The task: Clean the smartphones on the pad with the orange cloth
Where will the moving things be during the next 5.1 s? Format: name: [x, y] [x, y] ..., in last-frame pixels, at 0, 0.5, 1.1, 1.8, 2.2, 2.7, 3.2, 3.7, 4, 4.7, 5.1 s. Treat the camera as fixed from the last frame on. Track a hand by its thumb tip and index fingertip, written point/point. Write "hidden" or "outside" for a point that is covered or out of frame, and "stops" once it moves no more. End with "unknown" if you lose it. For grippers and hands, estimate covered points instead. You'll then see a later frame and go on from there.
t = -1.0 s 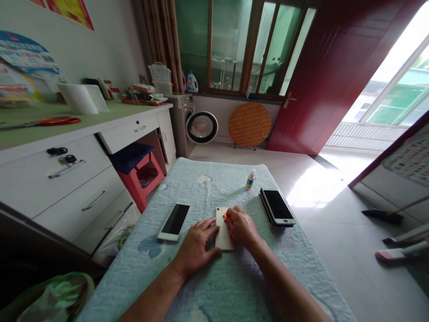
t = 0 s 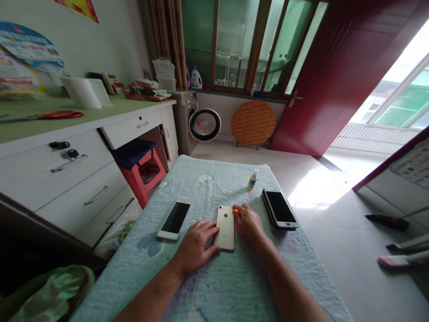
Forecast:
orange cloth: [235, 213] [238, 212] [228, 250] [240, 221] [237, 223] [239, 228] [229, 241] [231, 220] [235, 239] [233, 225] [238, 241]
left hand: [219, 248]/[222, 229] [214, 242]/[221, 225] [226, 244]/[214, 211] [212, 241]/[222, 215] [208, 237]/[216, 221] [209, 227]/[212, 221] [220, 242]/[217, 223] [220, 249]/[218, 224] [225, 248]/[218, 224] [219, 250]/[218, 225] [219, 249]/[218, 227]
right hand: [236, 213]/[233, 213] [238, 213]/[237, 207] [218, 239]/[217, 244] [240, 213]/[240, 219] [236, 216]/[234, 218] [238, 221]/[239, 227] [226, 241]/[224, 240] [229, 215]/[229, 219] [233, 235]/[233, 240] [232, 218]/[229, 217] [233, 235]/[229, 238]

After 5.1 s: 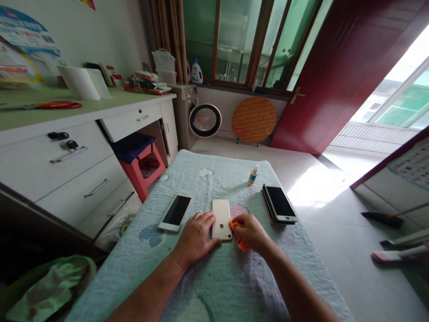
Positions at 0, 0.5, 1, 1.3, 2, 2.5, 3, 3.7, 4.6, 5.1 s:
orange cloth: [238, 233] [238, 245] [223, 242] [232, 232] [230, 206] [218, 210] [227, 205] [239, 217] [223, 234] [225, 203]
left hand: [219, 241]/[219, 219] [219, 240]/[219, 219] [221, 237]/[218, 219] [222, 242]/[218, 219] [215, 240]/[219, 220] [219, 240]/[221, 222] [226, 246]/[215, 211] [209, 225]/[210, 225] [219, 241]/[217, 213] [225, 234]/[221, 213]
right hand: [234, 228]/[229, 230] [239, 239]/[232, 240] [223, 236]/[219, 238] [232, 227]/[229, 229] [229, 201]/[225, 199] [220, 209]/[217, 211] [229, 203]/[226, 205] [240, 212]/[235, 213] [226, 231]/[223, 237] [225, 197]/[223, 201]

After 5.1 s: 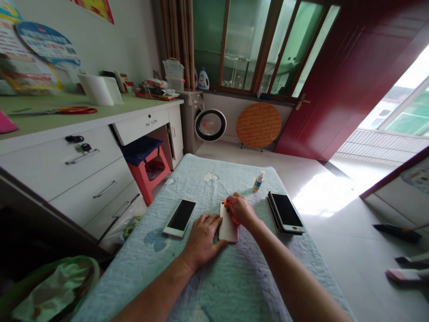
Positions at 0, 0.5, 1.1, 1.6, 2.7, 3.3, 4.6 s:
orange cloth: [230, 209] [223, 231] [235, 230] [226, 214] [222, 205] [221, 220] [234, 226]
left hand: [230, 242]/[225, 219] [227, 238]/[222, 214] [227, 243]/[225, 222] [229, 243]/[227, 220] [228, 241]/[227, 221] [228, 237]/[228, 228] [229, 240]/[226, 230]
right hand: [230, 204]/[227, 207] [223, 230]/[222, 237] [237, 227]/[234, 232] [228, 214]/[225, 219] [223, 205]/[223, 211] [224, 221]/[222, 229] [235, 227]/[235, 233]

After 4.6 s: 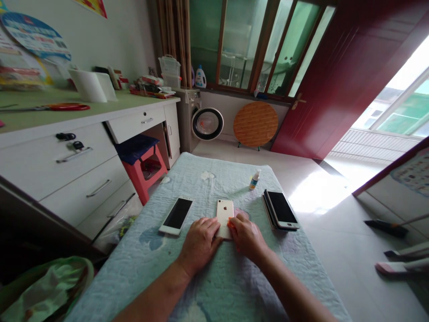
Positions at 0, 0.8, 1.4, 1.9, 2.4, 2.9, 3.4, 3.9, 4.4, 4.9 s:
orange cloth: [231, 224] [224, 205] [231, 242] [243, 217] [247, 214] [247, 217] [250, 214] [259, 225] stops
left hand: [225, 237]/[222, 227] [219, 237]/[221, 228] [217, 236]/[221, 227] [218, 236]/[222, 226] [219, 230]/[216, 222] [214, 227]/[217, 222] [212, 227]/[216, 221] [212, 228]/[215, 216] [212, 225]/[214, 212] [219, 226]/[222, 212]
right hand: [232, 225]/[231, 230] [226, 202]/[224, 206] [227, 239]/[225, 247] [243, 217]/[239, 219] [238, 223]/[233, 219] [240, 228]/[235, 228] [249, 221]/[241, 216] [232, 231]/[225, 230] [229, 231]/[225, 229] [230, 232]/[230, 213]

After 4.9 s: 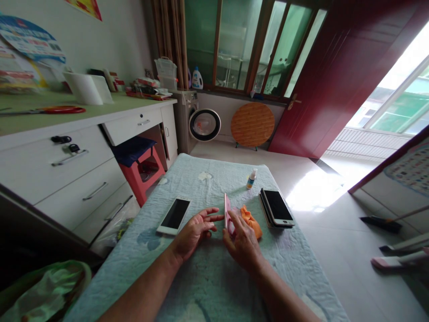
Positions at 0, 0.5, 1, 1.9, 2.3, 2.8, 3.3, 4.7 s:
rose gold iPhone: [227, 215] [228, 217] [226, 219] [225, 220] [226, 221] [222, 225] [222, 225] [248, 210]
left hand: [215, 225]/[218, 211] [211, 221]/[212, 209] [216, 224]/[213, 210] [215, 224]/[213, 211] [212, 222]/[211, 209] [202, 220]/[208, 206] [202, 222]/[209, 208] [201, 216]/[203, 205]
right hand: [227, 230]/[227, 212] [236, 231]/[234, 211] [237, 233]/[231, 213] [220, 236]/[230, 212] [232, 238]/[234, 209] [242, 239]/[233, 209] [240, 237]/[236, 210] [245, 222]/[251, 205]

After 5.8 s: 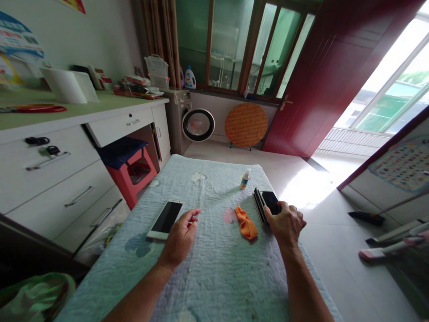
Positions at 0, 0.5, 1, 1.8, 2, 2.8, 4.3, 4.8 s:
orange cloth: [246, 224] [246, 224] [240, 211] [238, 216] [238, 216] [237, 219] [216, 225] [215, 232]
white smartphone: [166, 219] [166, 219] [169, 215] [170, 219] [171, 219] [203, 223] [214, 223] [214, 222]
left hand: [196, 221]/[200, 212] [196, 220]/[200, 212] [178, 215]/[168, 201] [177, 219]/[167, 205] [178, 220]/[169, 205] [204, 230]/[201, 203] [212, 238]/[207, 218] [211, 238]/[211, 219]
right hand: [267, 207]/[279, 204] [266, 207]/[278, 203] [231, 228]/[232, 213] [244, 227]/[238, 209] [243, 226]/[239, 208] [238, 225]/[236, 225] [221, 230]/[214, 230] [219, 234]/[216, 240]

